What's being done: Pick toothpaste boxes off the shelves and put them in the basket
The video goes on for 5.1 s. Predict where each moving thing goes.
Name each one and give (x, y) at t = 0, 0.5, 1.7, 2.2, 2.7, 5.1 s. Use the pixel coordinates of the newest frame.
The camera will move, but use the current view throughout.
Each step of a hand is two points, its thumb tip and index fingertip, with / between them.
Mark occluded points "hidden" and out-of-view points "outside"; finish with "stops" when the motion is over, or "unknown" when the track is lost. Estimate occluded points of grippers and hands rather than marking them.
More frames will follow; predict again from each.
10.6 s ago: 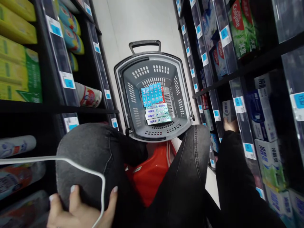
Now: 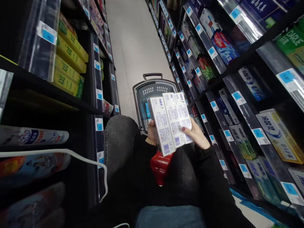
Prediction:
white and green toothpaste box: (161, 126) (173, 124) (162, 105) (159, 115) (153, 120) (160, 125)
white and green toothpaste box: (173, 120) (180, 118) (169, 102) (165, 112) (158, 117) (159, 120)
white and green toothpaste box: (184, 118) (190, 122) (174, 108) (170, 116) (162, 123) (157, 124)
left hand: (155, 116)/(171, 116) (170, 121)/(179, 122) (164, 111)/(160, 108) unknown
right hand: (181, 127)/(180, 116) (183, 131)/(189, 124) (170, 110)/(169, 108) (166, 118)/(165, 117) (159, 124)/(159, 123) (164, 119)/(165, 124)

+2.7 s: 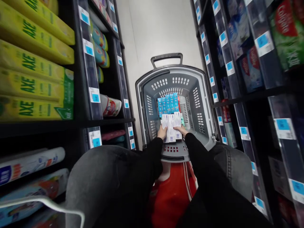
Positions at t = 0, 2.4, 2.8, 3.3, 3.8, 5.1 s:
white and green toothpaste box: (165, 128) (174, 137) stops
white and green toothpaste box: (178, 125) (172, 122) (171, 121) (174, 112) (169, 114) (166, 119)
left hand: (166, 127)/(163, 124) (166, 129)/(162, 123) (166, 127)/(161, 123) (167, 124)/(162, 118) (169, 129)/(165, 128) (170, 138)/(171, 130)
right hand: (173, 128)/(174, 125) (180, 120)/(182, 125) (179, 124)/(182, 126) (180, 117)/(186, 112) (180, 123)/(178, 117) (176, 125)/(174, 120)

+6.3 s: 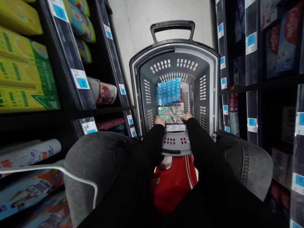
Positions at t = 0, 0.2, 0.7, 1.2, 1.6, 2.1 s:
white and green toothpaste box: (175, 127) (175, 127) (174, 117) (173, 106) stops

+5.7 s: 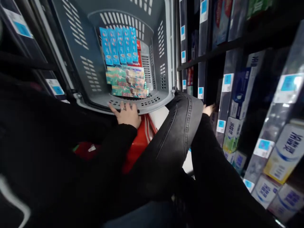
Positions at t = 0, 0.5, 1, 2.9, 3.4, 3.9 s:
white and green toothpaste box: hidden hidden (216, 90) outside (6, 145) (38, 142)

